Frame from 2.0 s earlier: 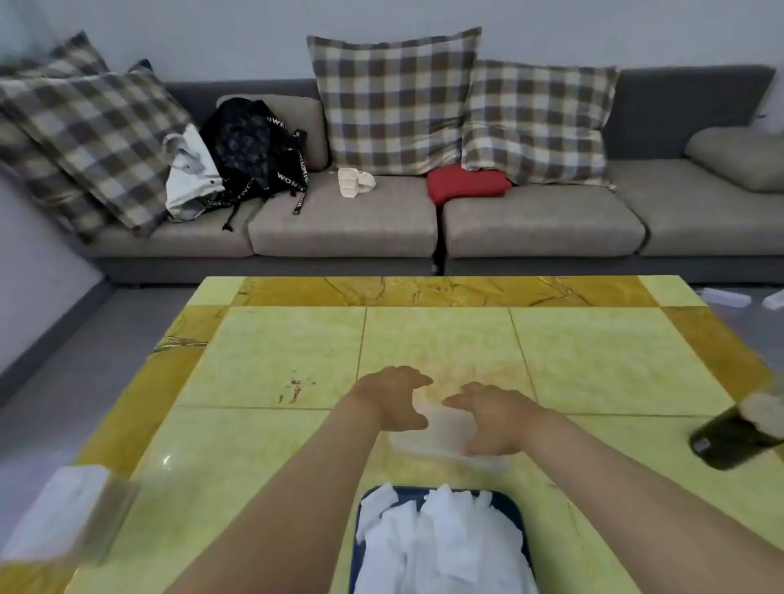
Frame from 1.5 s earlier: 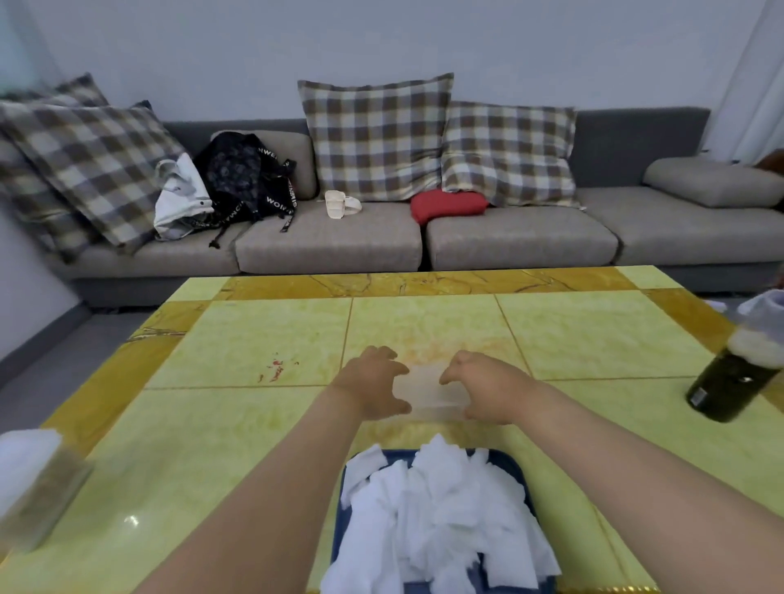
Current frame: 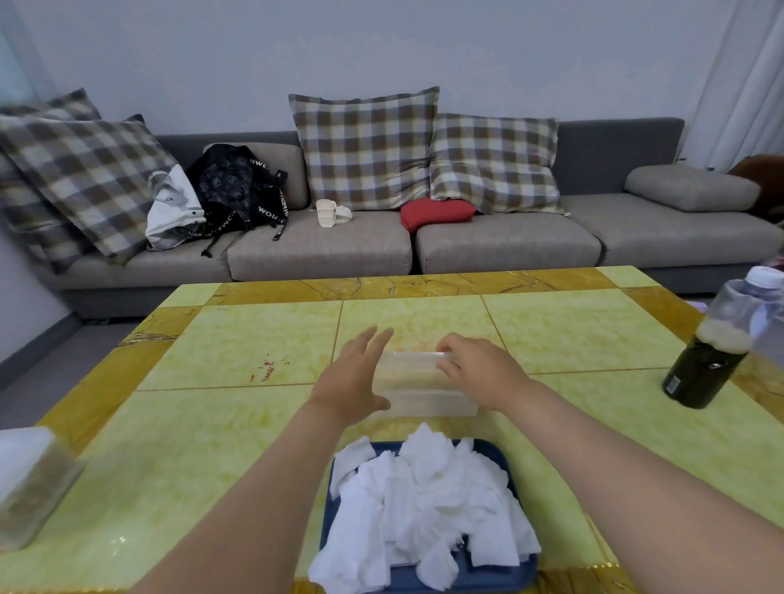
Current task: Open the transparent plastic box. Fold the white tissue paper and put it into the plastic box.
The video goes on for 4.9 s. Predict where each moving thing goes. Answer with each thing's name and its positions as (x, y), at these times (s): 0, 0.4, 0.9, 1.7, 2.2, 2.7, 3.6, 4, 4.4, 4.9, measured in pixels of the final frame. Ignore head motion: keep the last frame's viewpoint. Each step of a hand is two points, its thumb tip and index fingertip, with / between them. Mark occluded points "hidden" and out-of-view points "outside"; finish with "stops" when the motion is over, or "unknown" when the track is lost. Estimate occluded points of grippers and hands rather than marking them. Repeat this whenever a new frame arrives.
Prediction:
transparent plastic box: (420, 387) (420, 376) (415, 373) (403, 372) stops
white tissue paper: (350, 459) (350, 459) (350, 459) (350, 459) (352, 455) (366, 422) (393, 389) (395, 398) (382, 405) (372, 406)
white tissue paper: hidden hidden hidden hidden hidden (423, 459) (423, 459) (423, 459) (423, 459) (424, 438)
left hand: (393, 401)/(389, 331) (398, 381)/(394, 342) (400, 380)/(396, 387) (383, 376)/(389, 361) (353, 462)/(349, 448) (353, 398)/(362, 411) (375, 405)/(382, 404) (388, 407)/(405, 402) (377, 412)/(382, 408) (363, 401)/(370, 410)
right hand: (442, 357)/(440, 348) (444, 335)/(446, 339) (430, 379)/(435, 320) (406, 374)/(404, 357) (363, 443)/(350, 422) (375, 406)/(374, 405) (402, 376)/(404, 378) (399, 382)/(401, 385) (411, 383)/(421, 382) (418, 429)/(425, 431)

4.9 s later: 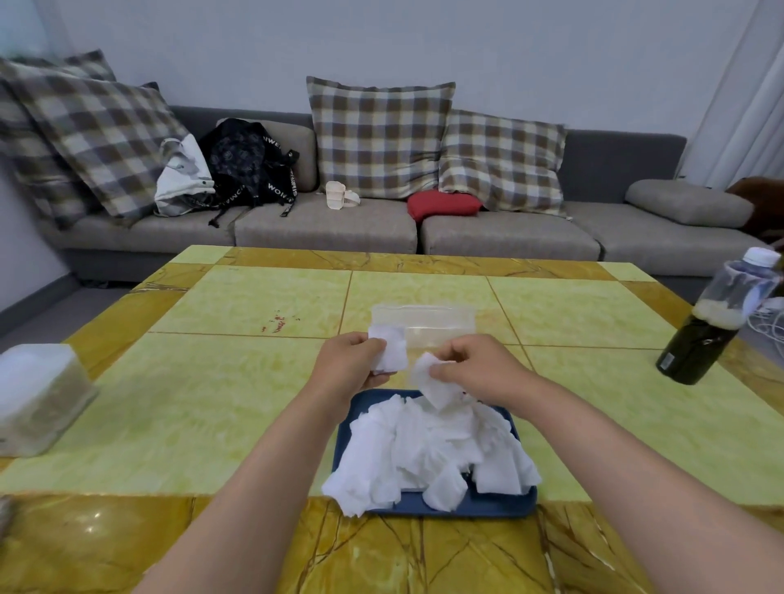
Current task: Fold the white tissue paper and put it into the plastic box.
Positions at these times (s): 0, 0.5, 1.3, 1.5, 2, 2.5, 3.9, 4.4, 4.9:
transparent plastic box: (424, 326) (424, 326) (424, 326) (424, 326) (424, 326) (424, 326) (417, 332) (418, 346) (419, 346)
white tissue paper: (388, 348) (401, 345) (398, 348) (414, 351) (414, 346) (417, 343) (434, 307) (407, 339) (373, 353)
white tissue paper: (436, 380) (419, 342) (429, 340) (425, 349) (423, 348) (416, 343) (433, 308) (407, 340) hidden
left hand: (381, 342)/(387, 350) (399, 344)/(405, 350) (399, 352)/(400, 350) (410, 356)/(415, 354) (390, 337)/(403, 347) (403, 343)/(414, 342) (391, 341)/(393, 334) (367, 353)/(368, 328) (369, 356)/(373, 332)
right hand: (432, 370)/(437, 374) (427, 334)/(423, 334) (441, 328)/(437, 327) (432, 339)/(432, 342) (433, 342)/(428, 346) (424, 337)/(424, 341) (443, 304)/(446, 315) (432, 341)/(432, 344) (373, 339)/(389, 356)

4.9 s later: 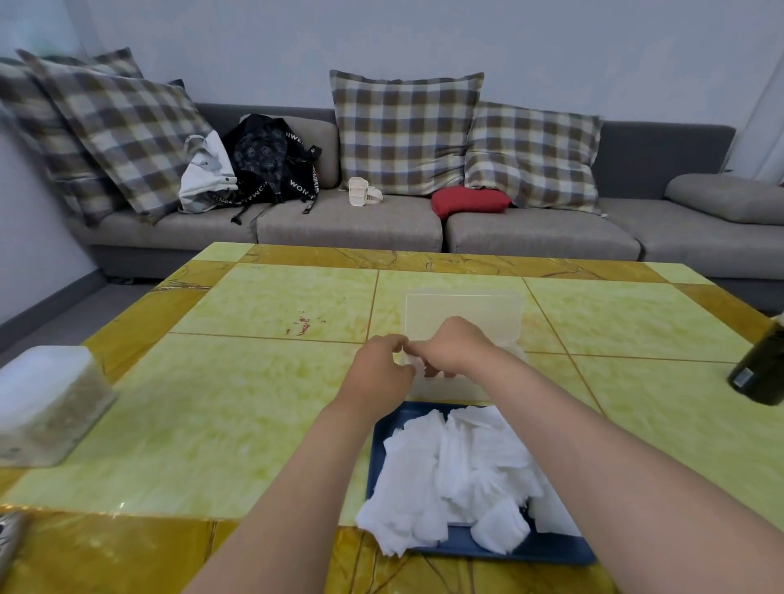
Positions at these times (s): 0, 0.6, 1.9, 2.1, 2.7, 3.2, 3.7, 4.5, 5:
transparent plastic box: (461, 355) (462, 352) (507, 360) stops
white tissue paper: hidden hidden (469, 366) (443, 368) (445, 381) (471, 376) (513, 394) (469, 374) (427, 371)
white tissue paper: hidden hidden hidden (497, 442) (503, 400) (478, 379) (515, 395) (471, 376) hidden
white tissue paper: hidden hidden hidden hidden hidden (440, 444) (448, 407) (471, 376) hidden
left hand: (404, 364)/(407, 338) (419, 357)/(423, 352) (460, 367)/(461, 364) (433, 364)/(438, 363) (430, 372)/(436, 376) (457, 360)/(458, 363) (435, 380)/(447, 388) (452, 358)/(465, 365) (418, 363)/(419, 360)
right hand: (409, 346)/(426, 365) (426, 371)/(422, 378) (488, 368)/(476, 368) (486, 418)/(480, 405) (505, 373)/(514, 391) (484, 377)/(484, 370) (519, 380)/(526, 391) (469, 365)/(471, 362) (473, 413)/(504, 424)

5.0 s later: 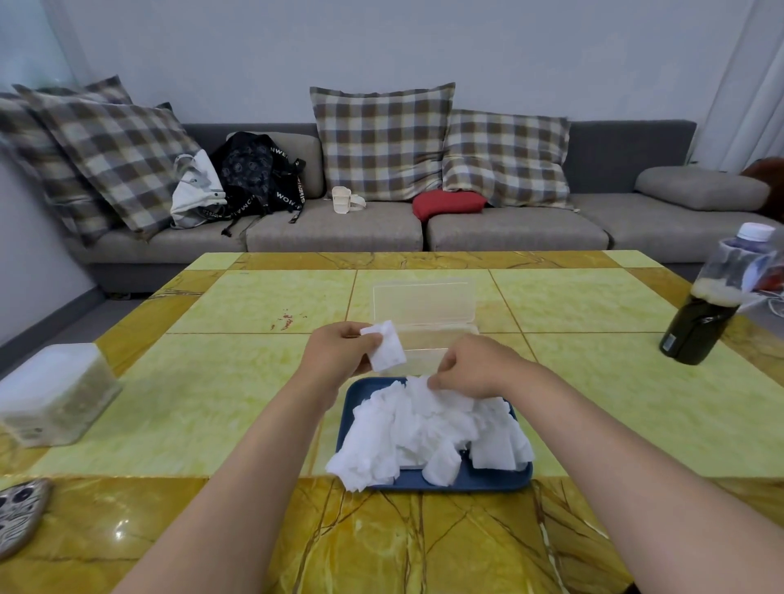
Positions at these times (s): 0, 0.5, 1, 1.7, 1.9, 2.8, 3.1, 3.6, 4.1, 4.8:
white tissue paper: (385, 345) (387, 346) (411, 349) (400, 349) (400, 351) (418, 350) (391, 346) (389, 345) (405, 355) (422, 344)
white tissue paper: (424, 394) (427, 348) (417, 349) hidden hidden hidden hidden hidden hidden hidden
white tissue paper: hidden hidden (447, 395) (452, 392) (445, 371) (418, 350) hidden hidden hidden hidden
white tissue paper: hidden hidden hidden hidden hidden hidden (438, 401) (432, 392) (427, 353) (421, 345)
left hand: (376, 339)/(378, 337) (375, 341)/(379, 341) (395, 330)/(408, 339) (386, 352)/(390, 343) (385, 347)/(388, 344) (419, 349)/(415, 345) (384, 350)/(383, 340) (381, 346)/(380, 337) (415, 348)/(415, 349) (417, 340)/(418, 336)
right hand: (425, 378)/(453, 388) (433, 340)/(432, 339) (418, 339)/(421, 336) (445, 387)/(440, 377) (441, 365)/(443, 364) (414, 348)/(427, 345) (439, 379)/(432, 373) (428, 391)/(422, 380) (426, 340)/(415, 323) (414, 322)/(425, 306)

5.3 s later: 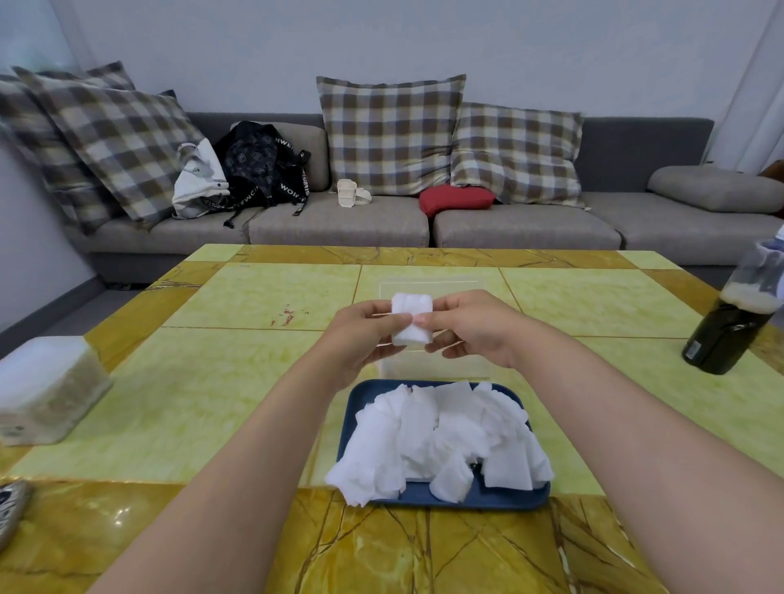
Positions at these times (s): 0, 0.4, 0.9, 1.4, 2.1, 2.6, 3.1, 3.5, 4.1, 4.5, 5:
transparent plastic box: (431, 336) (419, 330) (409, 331) (409, 327) (432, 323) stops
white tissue paper: (412, 318) (412, 334) (384, 346) (390, 339) stops
white tissue paper: (412, 318) (418, 337) (393, 349) hidden hidden hidden hidden hidden hidden hidden hidden
white tissue paper: hidden hidden hidden hidden (428, 370) (428, 345) (429, 347) (424, 351) (450, 314) (428, 341) (431, 331)
left hand: (409, 315)/(407, 312) (381, 340)/(375, 324) (371, 331)/(374, 320) (389, 337)/(398, 327) (409, 350)/(419, 359) (410, 340)/(418, 343) (406, 343)/(412, 334) (407, 336)/(421, 342) (401, 338)/(407, 339) (412, 337)/(427, 340) (407, 341)/(416, 345)
right hand: (417, 321)/(416, 317) (433, 337)/(442, 339) (409, 338)/(409, 350) (421, 338)/(410, 345) (435, 365)/(445, 371) (440, 345)/(437, 339) (446, 347)/(442, 337) (436, 342)/(433, 337) (460, 312)/(459, 309) (439, 336)/(440, 331) (456, 310)/(456, 312)

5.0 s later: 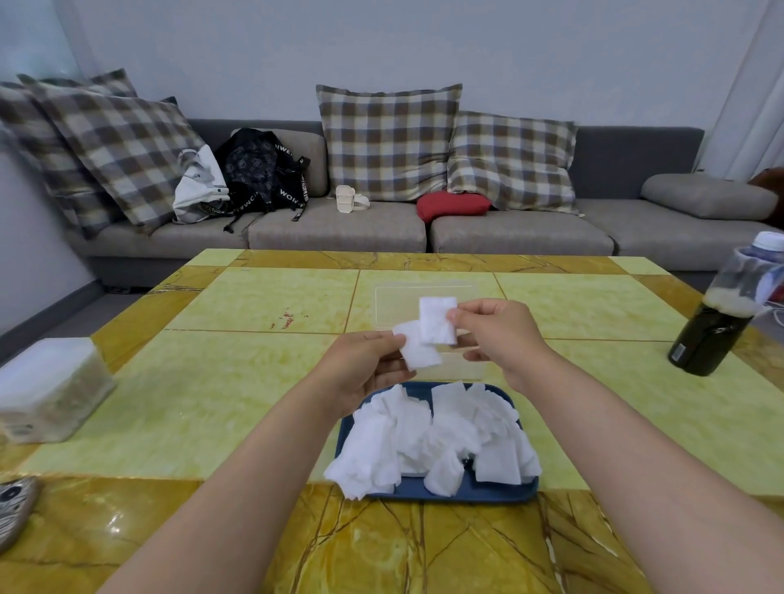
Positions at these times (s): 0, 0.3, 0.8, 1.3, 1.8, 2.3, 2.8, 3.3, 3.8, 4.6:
white tissue paper: (426, 333) (423, 342) (406, 350) (380, 350) (417, 359) (425, 366) (401, 350) (397, 350) (397, 356) (425, 346)
white tissue paper: hidden hidden hidden (413, 403) (428, 359) (425, 366) hidden hidden hidden hidden
white tissue paper: hidden hidden hidden hidden hidden hidden hidden (454, 427) (438, 354) (425, 346)
left hand: (404, 342)/(412, 346) (409, 339)/(421, 343) (403, 353)/(406, 348) (370, 351)/(378, 350) (414, 354)/(422, 360) (414, 360)/(420, 369) (394, 354)/(398, 351) (387, 353)/(394, 348) (388, 359)/(397, 357) (421, 331)/(428, 342)
right hand: (451, 313)/(450, 315) (435, 334)/(433, 337) (433, 339)/(438, 345) (413, 399)/(414, 395) (430, 345)/(422, 340) (422, 355)/(417, 341) (429, 364)/(429, 359) (448, 429)/(441, 412) (442, 355)/(432, 342) (424, 341)/(435, 335)

